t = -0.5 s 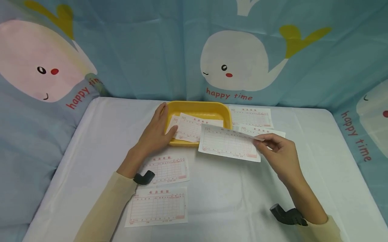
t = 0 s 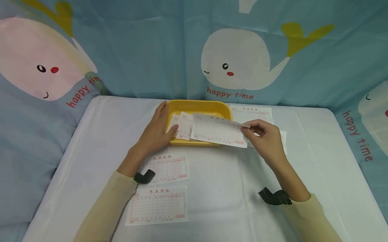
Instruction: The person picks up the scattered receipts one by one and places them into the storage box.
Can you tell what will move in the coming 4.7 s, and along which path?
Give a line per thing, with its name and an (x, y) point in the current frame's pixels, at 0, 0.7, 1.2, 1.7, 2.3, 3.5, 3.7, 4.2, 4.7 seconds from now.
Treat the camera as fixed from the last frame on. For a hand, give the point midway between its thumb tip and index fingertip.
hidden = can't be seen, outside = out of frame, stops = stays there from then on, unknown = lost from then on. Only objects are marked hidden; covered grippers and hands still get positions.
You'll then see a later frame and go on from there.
white receipt with red print: (219, 130) (200, 129) (192, 128) (193, 132) stops
right hand: (240, 128) (213, 122) (201, 121) (204, 116) (201, 131) (170, 195) (169, 201) stops

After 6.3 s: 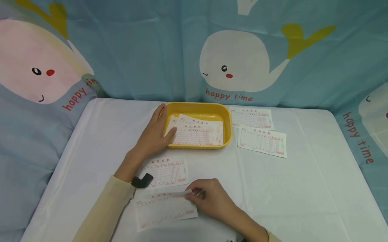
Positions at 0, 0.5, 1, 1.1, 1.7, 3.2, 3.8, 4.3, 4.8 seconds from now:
white receipt with red print: (166, 210) (172, 200) (181, 184) (188, 178) (217, 131) (199, 119) (189, 130) stops
right hand: (181, 199) (188, 191) (203, 178) (210, 173) (240, 134) (213, 107) (210, 110) (205, 123) (200, 136)

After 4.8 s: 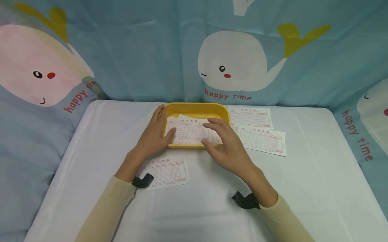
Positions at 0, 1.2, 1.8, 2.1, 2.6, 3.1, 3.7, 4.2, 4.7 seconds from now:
white receipt with red print: (164, 172) (164, 172) (164, 172) (164, 172) (162, 176) (164, 175) (166, 176) (172, 175) (177, 169)
right hand: (199, 135) (174, 164) (175, 167) (175, 169) (172, 171) (176, 165) (180, 170) (184, 171) (192, 171)

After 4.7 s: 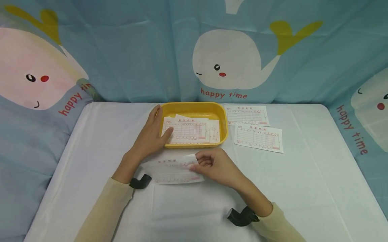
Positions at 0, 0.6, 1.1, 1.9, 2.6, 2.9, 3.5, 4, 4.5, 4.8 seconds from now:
white receipt with red print: (175, 169) (183, 155) (197, 127) (196, 119) (186, 129) stops
right hand: (190, 171) (204, 149) (217, 126) (211, 116) (212, 105) (220, 109) (235, 116) (251, 120) (264, 119) (269, 120)

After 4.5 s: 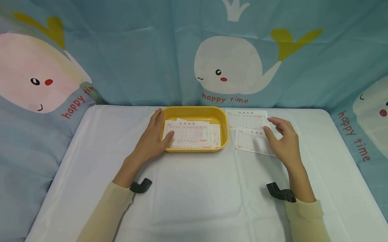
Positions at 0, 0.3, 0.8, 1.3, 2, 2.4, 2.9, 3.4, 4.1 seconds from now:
right hand: (265, 124) (270, 125) (267, 130) (266, 133) (266, 134) (268, 136) (268, 139) (267, 138) (267, 135)

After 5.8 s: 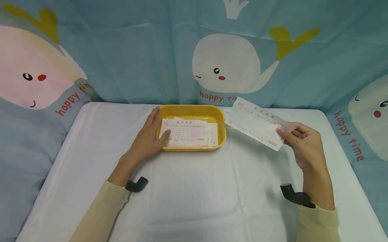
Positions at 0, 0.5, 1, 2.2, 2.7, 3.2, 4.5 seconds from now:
white receipt with red print: (258, 124) (229, 123) (205, 124) (187, 137) stops
right hand: (275, 128) (247, 123) (217, 119) (240, 109) (246, 113) (254, 115) (259, 115)

